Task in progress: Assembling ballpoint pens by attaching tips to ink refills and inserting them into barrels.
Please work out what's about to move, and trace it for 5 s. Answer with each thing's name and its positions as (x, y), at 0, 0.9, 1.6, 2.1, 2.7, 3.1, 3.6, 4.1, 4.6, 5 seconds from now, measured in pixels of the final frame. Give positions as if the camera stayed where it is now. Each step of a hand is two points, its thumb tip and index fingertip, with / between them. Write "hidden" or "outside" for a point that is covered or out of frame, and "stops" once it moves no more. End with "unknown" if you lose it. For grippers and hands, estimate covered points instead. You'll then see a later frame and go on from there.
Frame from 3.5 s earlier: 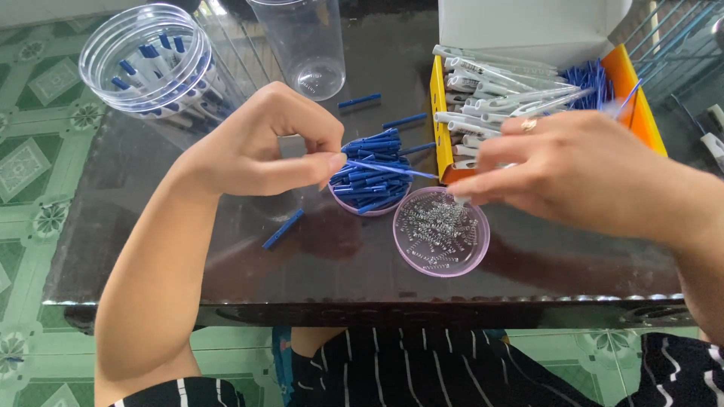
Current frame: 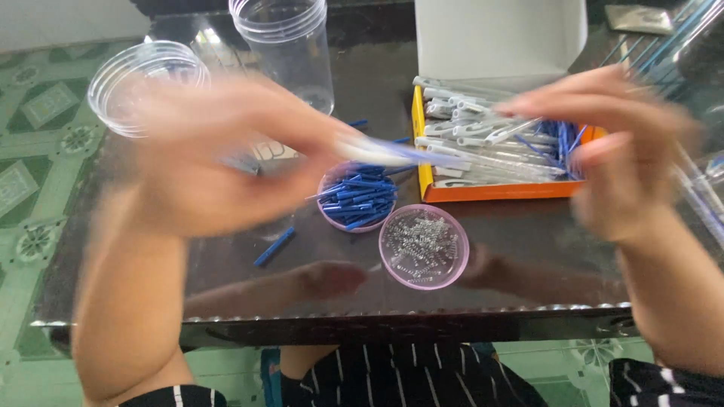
clear pen barrel: (390, 153) (443, 160) (489, 160) (498, 174) (496, 94) hidden hidden hidden hidden hidden
blue ink refill: hidden hidden (404, 164) (366, 206) (362, 182) (371, 173) (410, 184) hidden hidden hidden
left hand: (317, 137)/(327, 128) (357, 168)/(334, 175) (380, 175)/(371, 152) (317, 208)/(301, 220) (305, 184)/(294, 204) (322, 180)/(308, 196) (397, 177)/(381, 189) (169, 82)/(162, 61) (182, 82)/(172, 72) (309, 120)/(307, 98)
right hand: (603, 145)/(534, 123) (455, 167)/(412, 153) (450, 170)/(416, 158) (443, 191)/(412, 201) (492, 115)/(468, 74) (486, 84)/(460, 65) (441, 161)/(432, 155) (546, 90)/(572, 58) (524, 91)/(538, 65) (484, 165)/(490, 92)

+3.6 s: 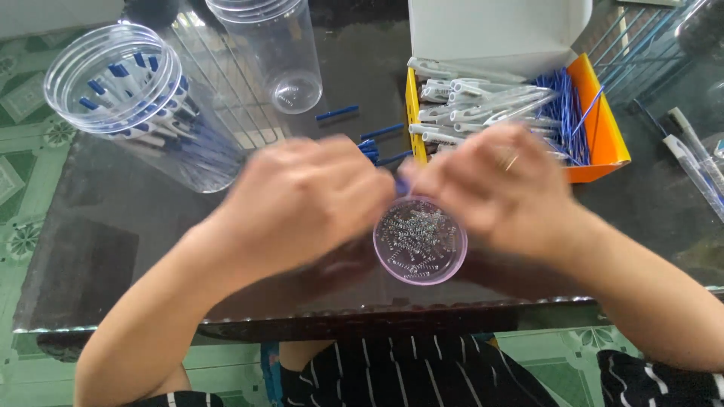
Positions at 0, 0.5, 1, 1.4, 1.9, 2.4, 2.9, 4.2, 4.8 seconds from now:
clear pen barrel: hidden hidden hidden (199, 90) (424, 163) (427, 166) (438, 190) (491, 169) (520, 153)
blue ink refill: hidden hidden hidden hidden hidden hidden hidden (393, 197) (360, 183)
left hand: (387, 176)/(370, 189) (134, 74)/(126, 50) (148, 74)/(137, 63) (283, 117)/(278, 92) (400, 173)/(400, 137) (400, 175)/(359, 160) (397, 199)/(354, 193) (368, 204)/(354, 208) (297, 188)/(287, 195)
right hand: (435, 154)/(425, 149) (547, 72)/(575, 36) (524, 74)/(540, 45) (483, 161)/(489, 78) (446, 166)/(433, 156) (431, 173)/(430, 158) (425, 196)/(401, 173) (457, 186)/(418, 183) (465, 203)/(445, 217)

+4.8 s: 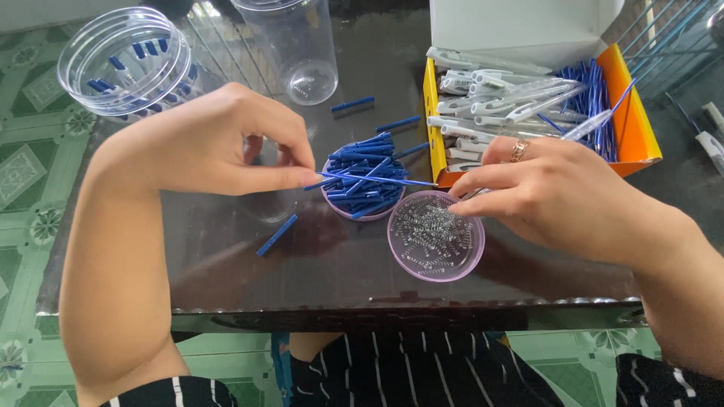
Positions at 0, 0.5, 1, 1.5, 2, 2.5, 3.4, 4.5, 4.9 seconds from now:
clear pen barrel: (541, 150) (549, 58) (541, 38) (565, 138) (545, 143) hidden hidden hidden hidden
blue ink refill: (376, 179) (425, 94) (453, 121) (478, 143) (466, 104) (459, 104) hidden hidden hidden
clear pen barrel: hidden hidden hidden hidden hidden hidden hidden (326, 106) (466, 163)
left hand: (313, 182)/(302, 190) (372, 118)/(358, 130) (437, 92)/(408, 100) (426, 129)/(395, 141) (407, 96)/(385, 108) (411, 101)/(386, 113) (139, 41)/(120, 37) (252, 132)/(253, 97) (421, 180)/(456, 149)
right hand: (481, 201)/(461, 214) (587, 87)/(545, 58) (550, 56)/(539, 28) (554, 76)/(535, 60) (553, 154)/(544, 149) (530, 145)/(543, 135) (588, 93)/(625, 99) (485, 164)/(509, 64) (456, 179)/(435, 151)

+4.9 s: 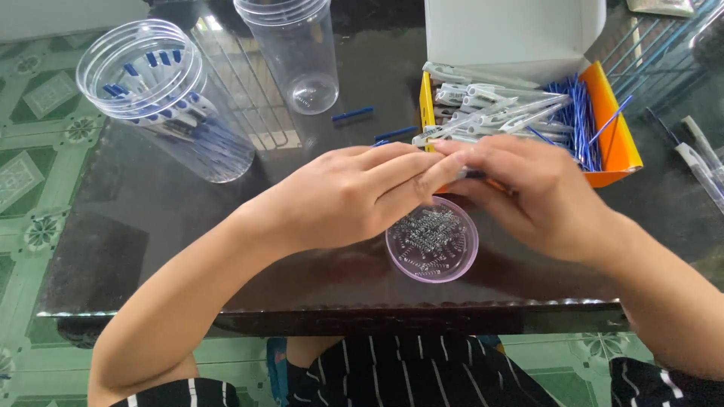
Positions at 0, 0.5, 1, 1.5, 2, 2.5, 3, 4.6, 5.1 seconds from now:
clear pen barrel: (466, 173) (440, 186) (553, 139) (540, 152) (519, 178) (538, 161) (625, 20) hidden hidden
blue ink refill: hidden hidden (445, 152) (431, 163) (418, 196) (406, 146) (491, 112) hidden hidden
left hand: (424, 189)/(458, 160) (429, 201)/(402, 190) (341, 171)/(314, 181) (352, 175)/(316, 177) (401, 207)/(385, 213) (356, 154)/(352, 163) (441, 117)/(425, 131) unknown
right hand: (457, 188)/(437, 162) (469, 186)/(434, 180) (519, 152)/(468, 144) (508, 170)/(453, 157) (488, 194)/(445, 193) (486, 202)/(458, 214) (626, 35)/(603, 41) (582, 104)/(606, 88) (555, 93)/(587, 83)

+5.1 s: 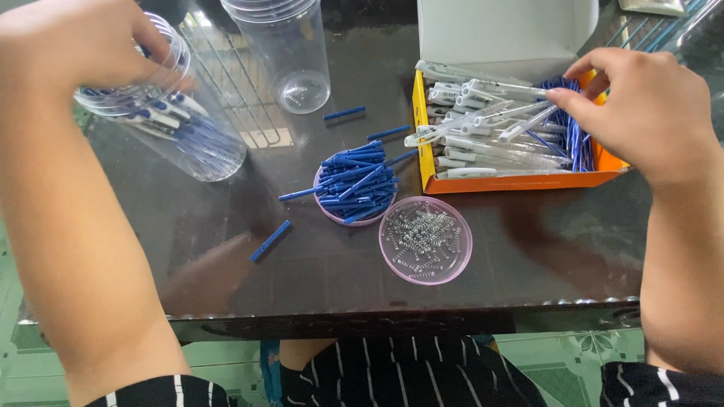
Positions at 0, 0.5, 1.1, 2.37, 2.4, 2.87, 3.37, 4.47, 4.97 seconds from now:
clear pen barrel: hidden hidden (446, 185) (480, 178) (480, 187) (525, 169) (475, 89) hidden hidden
blue ink refill: hidden hidden hidden (435, 178) (429, 185) (378, 67) (392, 77) hidden hidden
right hand: (547, 94)/(578, 84) (512, 120)/(541, 56) (449, 193)/(437, 163) (457, 182)/(423, 167) (459, 185)/(422, 170) (468, 203)/(432, 203) (486, 105)/(467, 78) (545, 86)/(566, 61) (508, 110)/(508, 98)

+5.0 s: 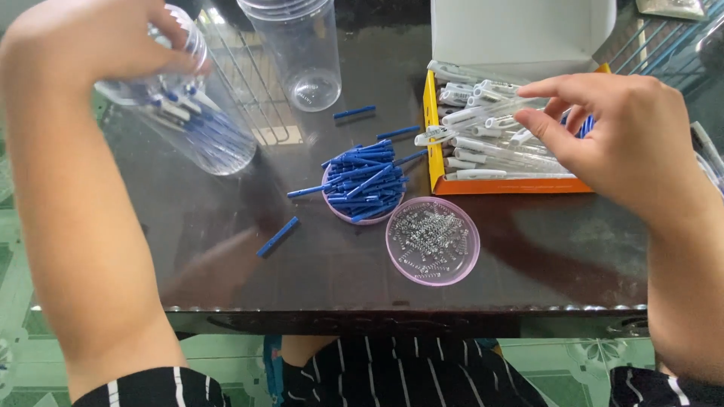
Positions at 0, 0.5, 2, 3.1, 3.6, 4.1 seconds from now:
clear pen barrel: hidden hidden (519, 129) (518, 175) (550, 170) (557, 66)
blue ink refill: hidden hidden (455, 137) (413, 187) (386, 150) (435, 139)
left hand: (209, 69)/(176, 48) (84, 80)/outside (334, 154)/(324, 185) (392, 193)/(375, 196) (339, 148)/(326, 156) (380, 142)/(368, 151)
right hand: (525, 114)/(525, 102) (526, 128)/(545, 90) (514, 129)/(478, 130) (483, 187)/(438, 180) (493, 194)/(470, 202) (556, 78)/(546, 37)

